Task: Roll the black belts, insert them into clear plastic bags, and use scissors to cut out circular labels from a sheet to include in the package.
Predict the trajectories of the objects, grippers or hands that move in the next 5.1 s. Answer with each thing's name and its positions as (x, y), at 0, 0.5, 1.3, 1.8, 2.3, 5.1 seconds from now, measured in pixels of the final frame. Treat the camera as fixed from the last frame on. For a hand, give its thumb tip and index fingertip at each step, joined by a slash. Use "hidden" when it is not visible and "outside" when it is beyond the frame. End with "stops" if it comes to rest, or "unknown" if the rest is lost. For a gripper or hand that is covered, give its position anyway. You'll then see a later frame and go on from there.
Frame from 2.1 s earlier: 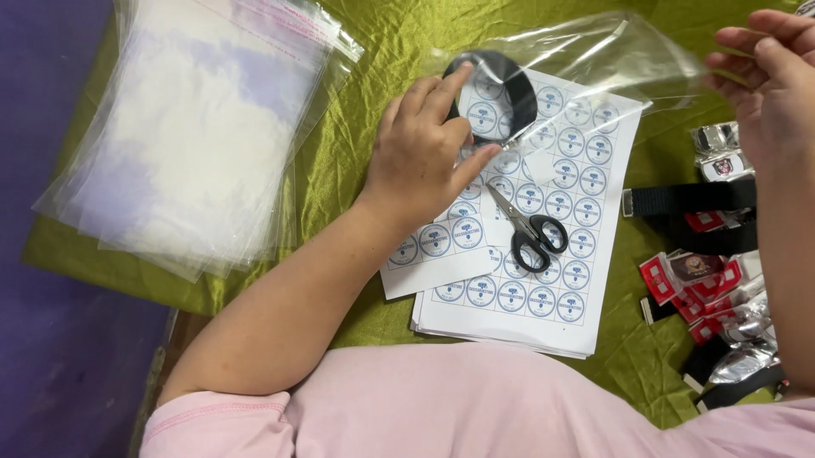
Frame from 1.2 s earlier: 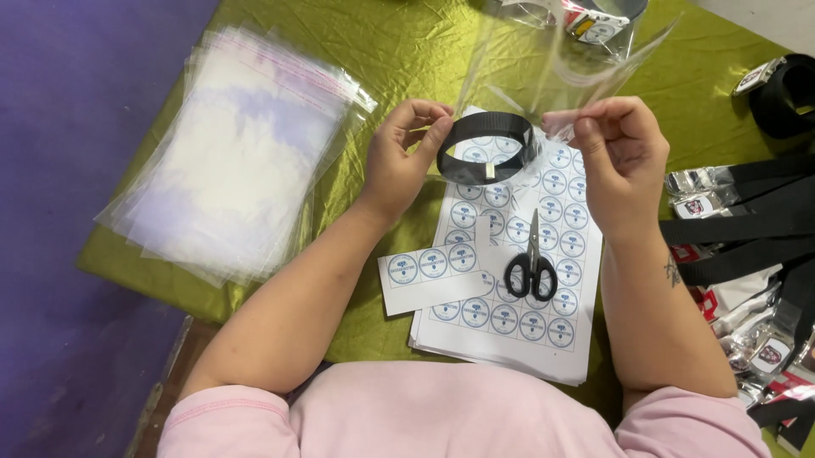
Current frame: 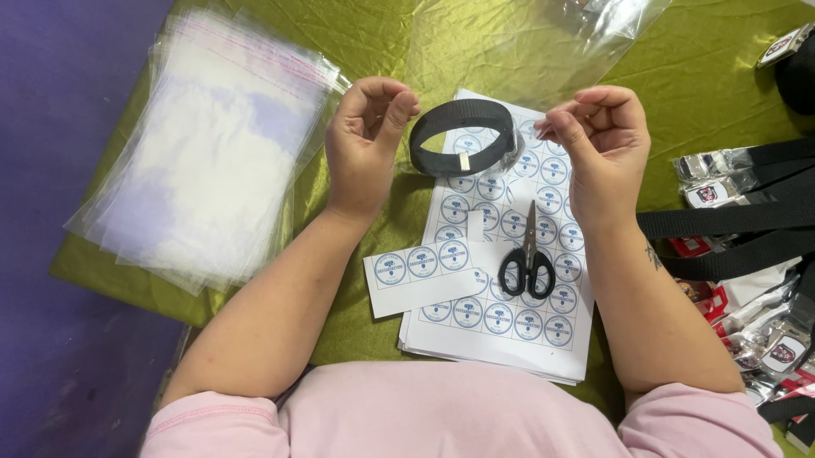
coiled black belt in clear plastic bag: (462, 137) (457, 146) (454, 164) (462, 88) (470, 108) hidden
cut strip of circular labels: (422, 276) (422, 276) (422, 276) (422, 276) (422, 276) (446, 257)
left hand: (411, 101)/(407, 98) (402, 95)/(387, 84) (421, 110)/(418, 109) (407, 99)/(437, 83) (434, 107)/(438, 102) (444, 258)/(437, 209)
right hand: (556, 113)/(580, 103) (563, 112)/(584, 114) (566, 125)/(567, 128) (588, 111)/(569, 117) (524, 140)/(521, 119) outside/(783, 2)

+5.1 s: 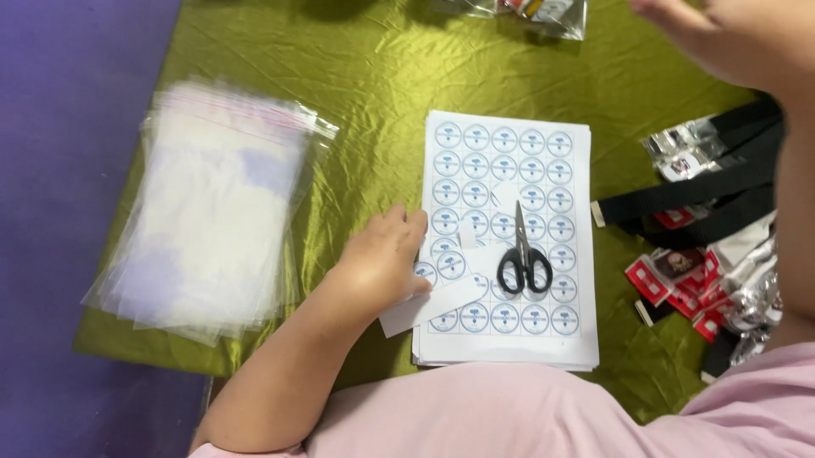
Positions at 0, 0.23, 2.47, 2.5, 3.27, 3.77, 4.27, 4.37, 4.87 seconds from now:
black belt with silver emblem buckle: hidden hidden (785, 46) (729, 70) (616, 72) (608, 126) (604, 177) (598, 182) (565, 214)
cut strip of circular labels: (430, 288) (454, 283) (495, 286) stops
left hand: (429, 288)/(416, 243) (433, 280)/(435, 255) (509, 226)/(510, 185) (514, 231)/(512, 181) (430, 178)/(417, 154) (476, 147)/(452, 119) (504, 169)/(537, 156) (494, 173)/(532, 160) (556, 232)/(564, 190)

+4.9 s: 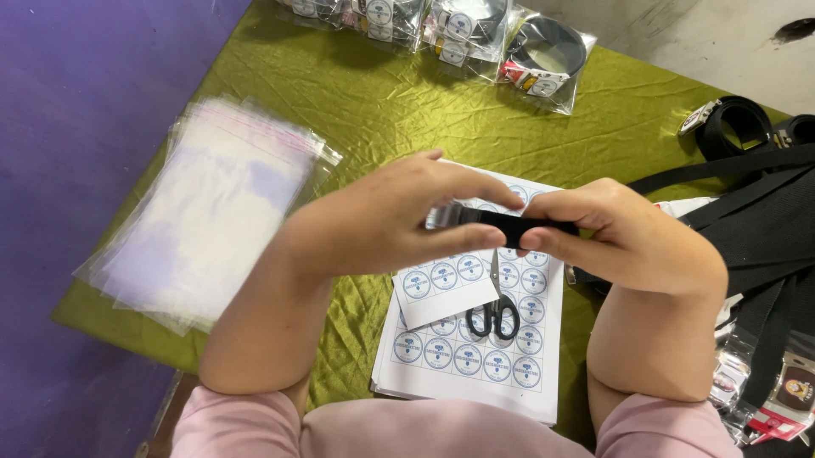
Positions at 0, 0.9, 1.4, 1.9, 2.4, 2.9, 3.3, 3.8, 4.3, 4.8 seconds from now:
black belt with silver emblem buckle: (512, 229) (502, 233) (493, 218) (494, 218) (513, 237) (513, 228) (514, 221) (509, 215) (521, 231) (486, 248)
left hand: (494, 236)/(511, 208) (453, 234)/(448, 234) (415, 208)/(406, 214) (424, 212)/(420, 216) (487, 239)/(476, 243) (471, 230)/(460, 229) (448, 223)/(440, 219) (427, 209)/(413, 211) (459, 225)/(448, 219) (476, 250)/(450, 250)
right hand: (531, 245)/(531, 253) (550, 241)/(555, 256) (579, 227)/(584, 249) (565, 223)/(568, 241) (535, 243)/(540, 254) (559, 236)/(558, 246) (581, 229)/(580, 241) (604, 224)/(603, 234) (587, 234)/(583, 243) (499, 257)/(502, 263)

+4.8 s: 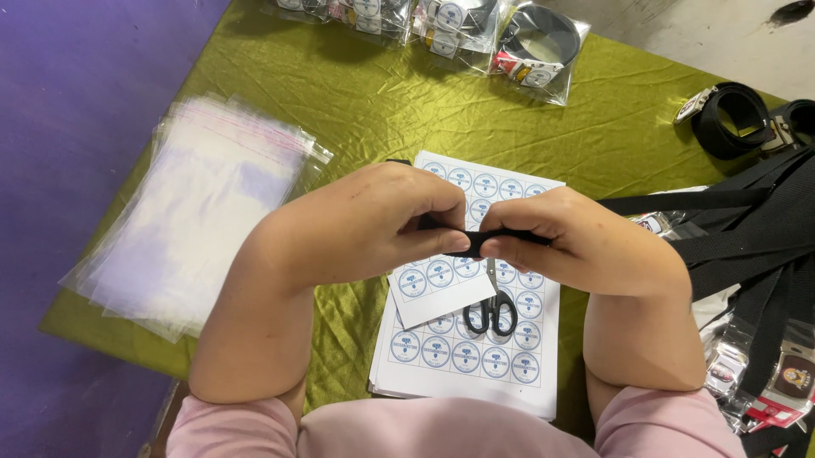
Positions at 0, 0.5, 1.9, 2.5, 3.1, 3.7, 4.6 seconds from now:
black belt with silver emblem buckle: (475, 242) (480, 222) (505, 240) (493, 220) (516, 234) (499, 229) (492, 208)
left hand: (464, 244)/(439, 245) (420, 225)/(401, 224) (497, 248)/(479, 244) (423, 225)/(407, 221) (508, 240)/(492, 238) (449, 231)/(428, 232) (403, 204)/(390, 208)
right hand: (488, 251)/(492, 256) (545, 235)/(544, 244) (519, 256)/(517, 254) (572, 229)/(575, 238) (534, 248)/(529, 247) (557, 239)/(553, 246) (604, 222)/(603, 233)

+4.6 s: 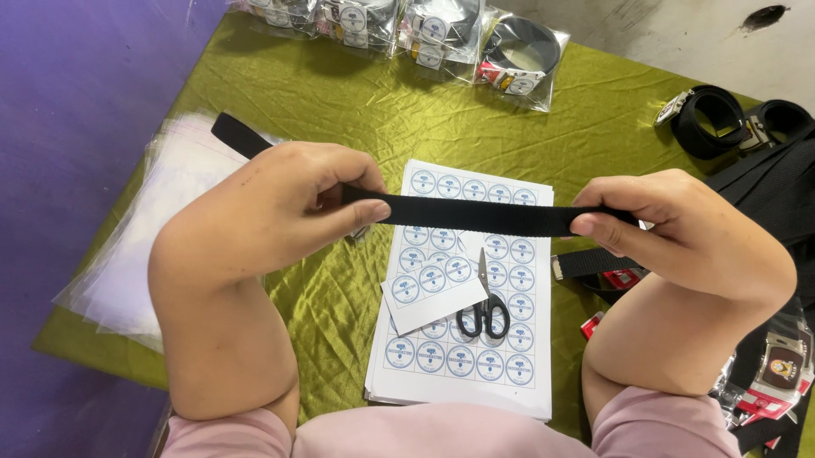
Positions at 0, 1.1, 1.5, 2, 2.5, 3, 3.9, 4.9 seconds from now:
black belt with silver emblem buckle: (474, 215) (468, 206) (464, 205) (500, 233) (506, 189) (482, 153) (499, 159) (488, 131)
left hand: (387, 213)/(375, 218) (381, 205)/(367, 219) (388, 205)/(382, 208) (472, 226)/(468, 221) (485, 192)/(480, 183) (473, 164)/(463, 163) (471, 186)/(468, 172) (474, 164)/(464, 159)
right hand: (581, 226)/(581, 236) (578, 219)/(581, 224) (594, 188)/(571, 190) (556, 200)/(536, 220) (594, 159)/(546, 145) (473, 176)/(482, 115) (574, 91)/(540, 115) (464, 150)/(459, 138)

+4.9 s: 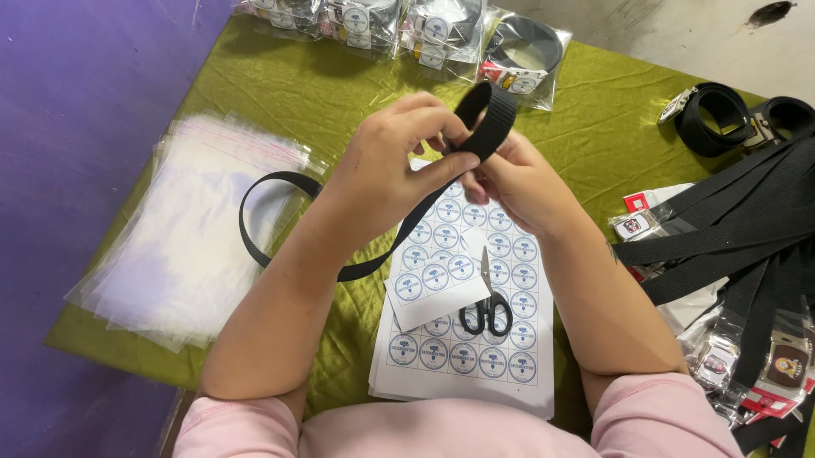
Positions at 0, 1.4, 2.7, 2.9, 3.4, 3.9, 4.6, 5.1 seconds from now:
black belt with silver emblem buckle: (486, 125) (493, 153) (456, 121) (478, 125) (456, 118) (459, 153) (468, 153) (463, 161)
left hand: (473, 157)/(463, 152) (486, 188)/(481, 158) (457, 115)/(452, 107) (476, 167)/(457, 146) (459, 124)/(444, 133) (465, 132)/(459, 73) (450, 133)/(440, 116) (444, 146)/(441, 144)
right hand: (464, 144)/(459, 133) (509, 126)/(502, 110) (454, 169)/(453, 160) (493, 140)/(484, 139) (465, 164)/(456, 147) (504, 136)/(483, 141) (512, 124)/(497, 132) (500, 132)/(486, 138)

